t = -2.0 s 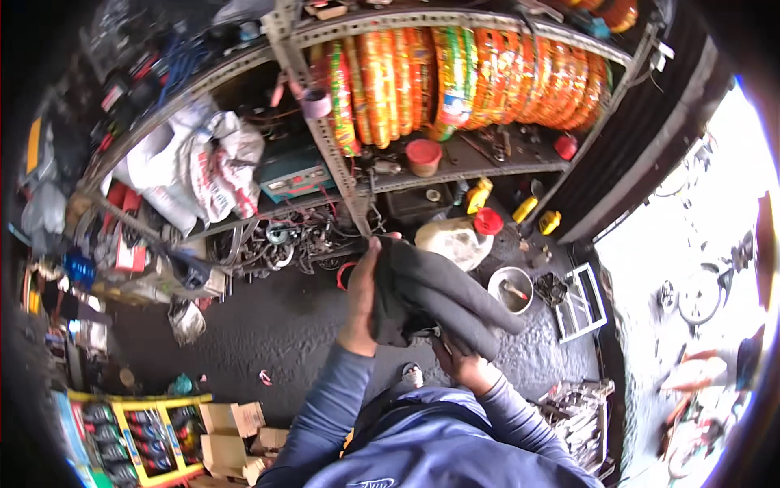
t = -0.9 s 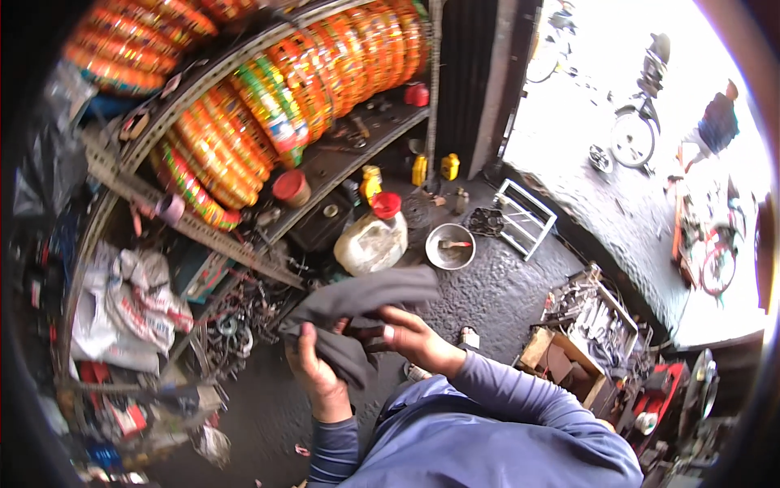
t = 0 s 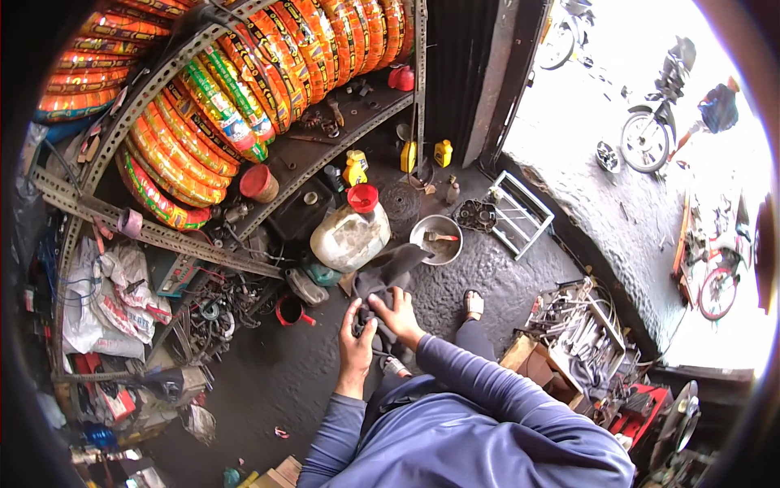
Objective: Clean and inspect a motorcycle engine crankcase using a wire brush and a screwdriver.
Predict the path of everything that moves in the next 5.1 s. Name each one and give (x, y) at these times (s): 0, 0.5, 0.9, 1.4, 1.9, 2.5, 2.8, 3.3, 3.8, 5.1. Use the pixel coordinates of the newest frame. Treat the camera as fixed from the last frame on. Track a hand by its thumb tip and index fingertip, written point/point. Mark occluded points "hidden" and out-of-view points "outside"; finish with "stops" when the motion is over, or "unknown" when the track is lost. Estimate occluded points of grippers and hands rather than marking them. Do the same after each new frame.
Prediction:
dark grey cloth: (384, 283) (419, 318) (394, 379) hidden hidden hidden hidden hidden hidden hidden
metal engine crankcase: (477, 216) (477, 216) (477, 216) (477, 216) (477, 216) (477, 216) (475, 213) (473, 220) (473, 223) (503, 235)
thin black rubber hose: hidden hidden hidden hidden hidden hidden hidden (444, 219) (451, 209) (485, 217)
left hand: (372, 318)/(363, 301) (420, 309)/(413, 308) (397, 392)/(410, 402) (413, 378)/(413, 385) (426, 336)/(421, 339) (442, 249)/(440, 245) (453, 216)/(451, 214) (448, 207)/(449, 210) (450, 210)/(450, 210) (487, 222)/(483, 217)
right hand: (371, 303)/(383, 298) (411, 296)/(410, 302) (487, 216)/(481, 219) (487, 244)/(490, 240) (526, 282)/(525, 284) (451, 236)/(451, 233) (509, 219)/(507, 223) (524, 209)/(514, 210) (527, 217)/(517, 217) (542, 245)/(530, 243)

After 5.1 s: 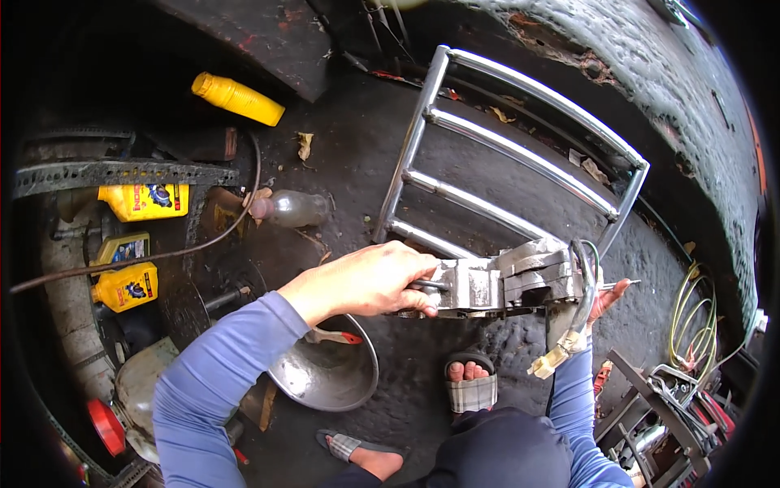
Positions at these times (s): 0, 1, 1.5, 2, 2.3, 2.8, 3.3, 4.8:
metal engine crankcase: (509, 281) (481, 324) (483, 326) (481, 333) (464, 333) (458, 334) (459, 334) (405, 268)
thin black rubber hose: (427, 285) (421, 348) (425, 355) (420, 365) (408, 372) (397, 369) (395, 368) (446, 383)
left hand: (434, 311)/(420, 283) (427, 364)/(399, 358) (422, 361)/(406, 362) (417, 371)/(395, 382) (403, 373)/(382, 390) (396, 377)/(371, 383) (393, 380)/(371, 384) (368, 351)/(300, 284)
right hand: (626, 279)/(592, 280) (618, 293)/(579, 284) (524, 371)/(579, 307) (516, 380)/(568, 319) (502, 376)/(553, 320) (490, 377)/(537, 316) (490, 378)/(536, 316) (425, 354)/(414, 305)

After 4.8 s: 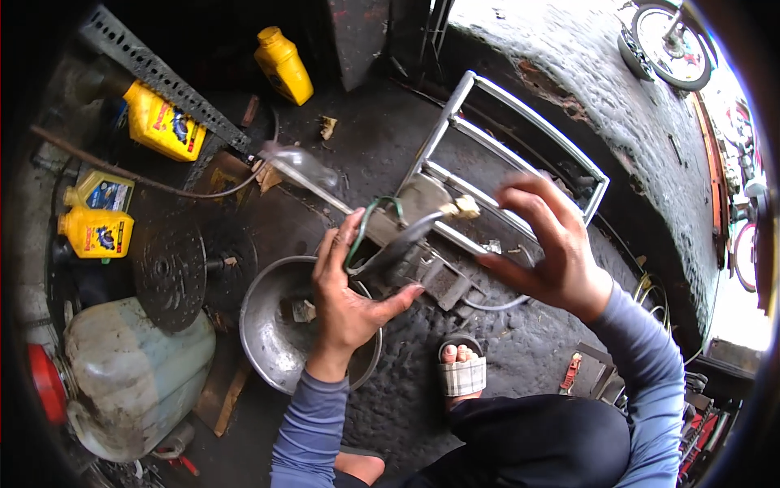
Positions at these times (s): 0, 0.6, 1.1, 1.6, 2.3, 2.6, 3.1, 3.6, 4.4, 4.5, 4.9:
metal engine crankcase: (408, 250) (437, 243) (423, 252) (469, 281) (469, 346) (466, 339) (471, 352) (480, 352) (479, 351) (478, 352) (474, 348)
thin black rubber hose: (497, 305) (509, 305) (505, 303) (495, 329) (557, 399) (564, 391) (557, 401) (527, 421) (518, 425) (520, 424) (555, 395)
left hand: (415, 287)/(360, 210) (452, 282)/(425, 190) (430, 284)/(394, 196) (471, 326)/(506, 246) (453, 377)/(463, 319) (454, 379)/(471, 327) (471, 405)/(496, 371) (467, 400)/(504, 365) (465, 400)/(506, 362) stops
right hand: (484, 272)/(489, 215) (520, 292)/(531, 299) (516, 298)/(534, 342) (507, 337)/(522, 342) (503, 382)/(509, 380) (499, 384)/(509, 377) (497, 387)/(504, 388) (499, 378)/(497, 397) (500, 383)/(498, 396) (500, 383)/(497, 399) (497, 393)/(504, 391)

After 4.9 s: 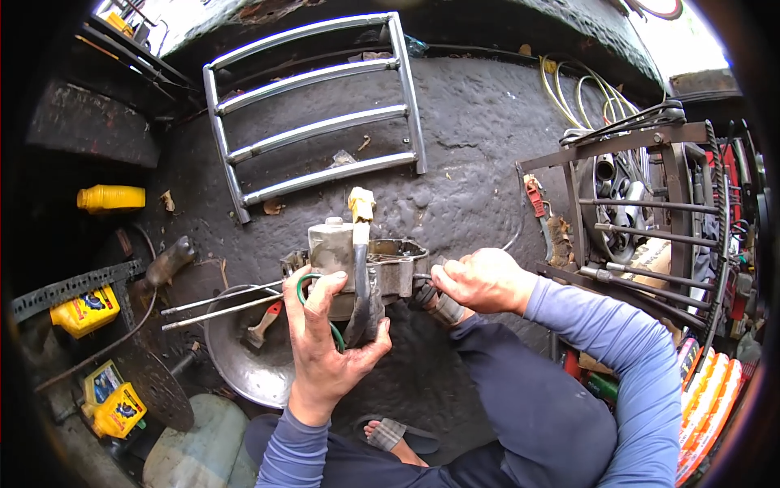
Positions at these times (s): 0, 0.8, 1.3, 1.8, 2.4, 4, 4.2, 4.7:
metal engine crankcase: (356, 273) (357, 270) (363, 265) (356, 265) (358, 263) (367, 256) (375, 249) (372, 256)
thin black rubber hose: (509, 243) (448, 269) (462, 292) (467, 315) (469, 306) (475, 200) (470, 182) (450, 182)
left hand: (379, 324)/(341, 274) (382, 325)/(346, 275) (383, 325)/(356, 275) (377, 327)/(344, 278) (377, 322)/(347, 271) (345, 277)/(308, 226) (348, 268)/(311, 218) (355, 274)/(313, 221)
right hand: (444, 286)/(451, 278) (470, 273)/(467, 262) (487, 298)/(484, 308) (502, 332)/(515, 329) (499, 332)/(514, 330) (685, 263)/(694, 256) (700, 248)/(703, 248) (724, 184)/(721, 191)

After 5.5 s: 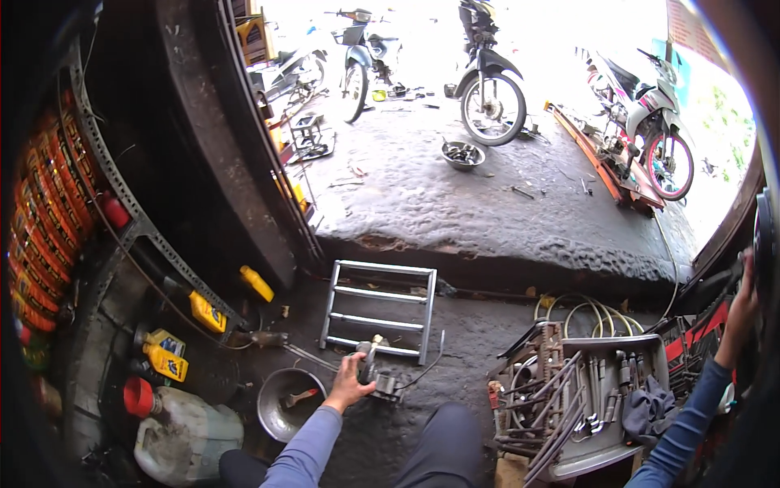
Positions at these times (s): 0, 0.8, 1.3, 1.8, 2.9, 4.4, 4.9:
metal engine crankcase: (375, 381) (374, 372) (375, 370) (374, 366) (364, 368) (365, 370) (370, 377)
thin black rubber hose: (431, 364) (440, 357) (436, 357) (429, 349) (412, 345) (429, 337) (429, 337)
long black pliers: hidden (397, 406) (416, 408) (396, 399) (384, 391) (406, 404) (434, 420)
left hand: (375, 383)/(364, 354) (382, 370)/(371, 340) (381, 366)/(372, 337) (374, 357)/(364, 329) (360, 362)/(347, 337) (360, 365)/(342, 342) (368, 379)/(356, 351)
right hand: (743, 253)/(746, 235) (434, 400)/(431, 409) (422, 425)/(421, 427) (389, 425)/(396, 419) (374, 420)/(385, 416) (393, 420)/(394, 419) (410, 428)/(426, 430)

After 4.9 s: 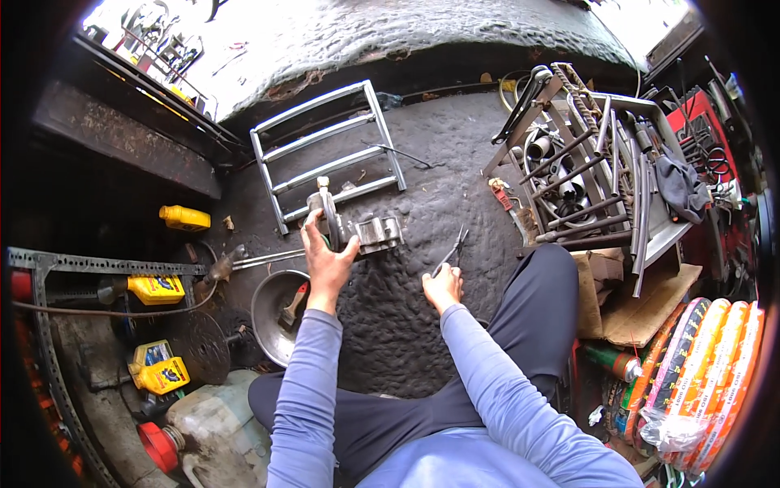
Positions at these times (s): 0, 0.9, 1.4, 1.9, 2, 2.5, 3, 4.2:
red-handled wire brush: (511, 207) (460, 167) (440, 220) (431, 219) (400, 237) (385, 195) (391, 241) (409, 223)
right hand: (429, 274)/(446, 267) (482, 167)/(488, 163) (453, 243)/(458, 243) (441, 249)/(446, 247) (413, 270)/(420, 266) (391, 221)/(399, 216) (390, 281)/(397, 277) (424, 235)/(420, 241)

